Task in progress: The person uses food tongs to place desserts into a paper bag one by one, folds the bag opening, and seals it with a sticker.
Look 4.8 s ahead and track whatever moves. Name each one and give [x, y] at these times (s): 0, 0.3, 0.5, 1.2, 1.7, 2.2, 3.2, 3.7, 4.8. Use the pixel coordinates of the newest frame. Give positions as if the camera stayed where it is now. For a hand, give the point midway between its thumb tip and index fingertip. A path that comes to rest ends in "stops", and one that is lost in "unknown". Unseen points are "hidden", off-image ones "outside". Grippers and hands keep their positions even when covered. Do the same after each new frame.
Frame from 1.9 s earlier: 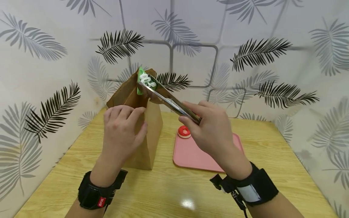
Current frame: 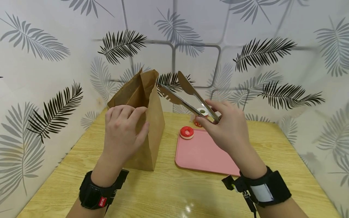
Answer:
metal food tongs: [192, 101] [195, 105] [197, 109] [200, 126] [201, 132] [201, 139] [201, 138] [206, 131] [214, 105]
red glazed donut: [187, 132] [187, 132] [187, 132] [187, 132] [187, 132] [187, 132] [188, 129] [192, 118] [198, 88]
right hand: [199, 110] [203, 115] [204, 117] [207, 133] [206, 136] [205, 142] [204, 141] [210, 134] [220, 112]

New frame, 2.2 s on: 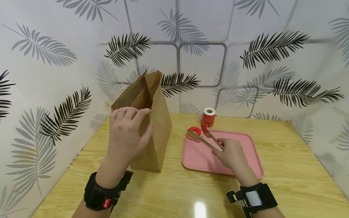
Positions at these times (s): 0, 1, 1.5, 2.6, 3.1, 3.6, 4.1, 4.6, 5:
metal food tongs: [208, 139] [208, 139] [212, 132] [220, 104] [211, 96] [184, 88] [167, 94] [169, 95] [185, 91]
red glazed donut: [194, 133] [194, 130] [197, 119] [202, 88] [188, 78] [158, 73] [139, 81] hidden hidden
right hand: [212, 143] [211, 142] [217, 134] [227, 112] [219, 105] [195, 99] [179, 103] [181, 102] [195, 100]

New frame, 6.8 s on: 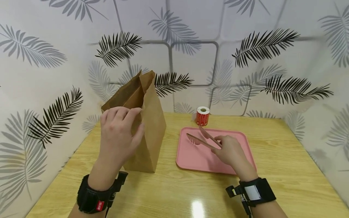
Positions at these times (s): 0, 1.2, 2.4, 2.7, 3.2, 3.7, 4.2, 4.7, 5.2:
brown paper bag: [141, 123] [140, 125] [130, 144] [131, 149] [134, 151] [134, 150] [131, 151] stops
metal food tongs: [207, 140] [208, 148] [195, 148] stops
left hand: [145, 116] [124, 106] [97, 117] [101, 121] [116, 126] [127, 125] [154, 123] [165, 124] [159, 126]
right hand: [210, 141] [209, 139] [166, 120] [166, 120] [168, 119] [167, 124] [168, 127] [168, 128] [170, 130]

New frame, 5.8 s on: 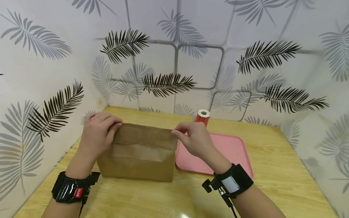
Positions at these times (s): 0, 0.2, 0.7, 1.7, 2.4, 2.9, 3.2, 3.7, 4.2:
brown paper bag: [136, 151] [136, 151] [135, 148] [126, 142] [123, 141] stops
roll of red stickers: [203, 117] [203, 117] [202, 117] [202, 118] [203, 119] [192, 130] [186, 154] [186, 179] [189, 183]
left hand: [128, 123] [122, 122] [106, 119] [98, 115] [139, 124] [165, 130] [177, 140] [181, 168] [185, 177]
right hand: [173, 132] [174, 132] [184, 119] [200, 118] [203, 120] [196, 133] [193, 153] [191, 174] [193, 172]

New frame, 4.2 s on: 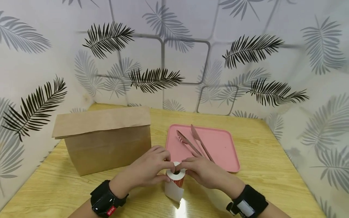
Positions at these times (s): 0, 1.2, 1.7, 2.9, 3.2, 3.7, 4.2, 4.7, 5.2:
roll of red stickers: [176, 177] [176, 172] [181, 172] [183, 174] [183, 174] [184, 173] [183, 171] [177, 175] [177, 175]
red rectangular sticker: hidden hidden hidden hidden hidden [191, 180] [195, 182] [183, 174] [149, 167]
left hand: [172, 172] [180, 165] [187, 167] [191, 166] [191, 168] [191, 168] [192, 166] [181, 164] [149, 152]
right hand: [180, 167] [192, 160] [194, 166] [191, 167] [193, 168] [195, 176] [197, 174] [185, 164] [153, 153]

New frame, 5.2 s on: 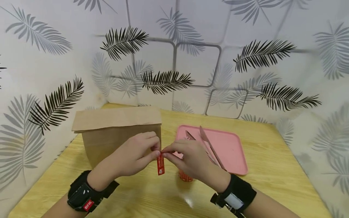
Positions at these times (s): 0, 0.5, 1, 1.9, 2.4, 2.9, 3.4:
red rectangular sticker: [161, 164] [129, 139] [123, 131] [123, 131] [123, 130] [126, 131] hidden
left hand: [161, 150] [131, 126] [123, 119] [122, 120] [125, 115] [130, 121] unknown
right hand: [165, 150] [135, 126] [130, 117] [130, 114] [130, 115] [133, 116] unknown

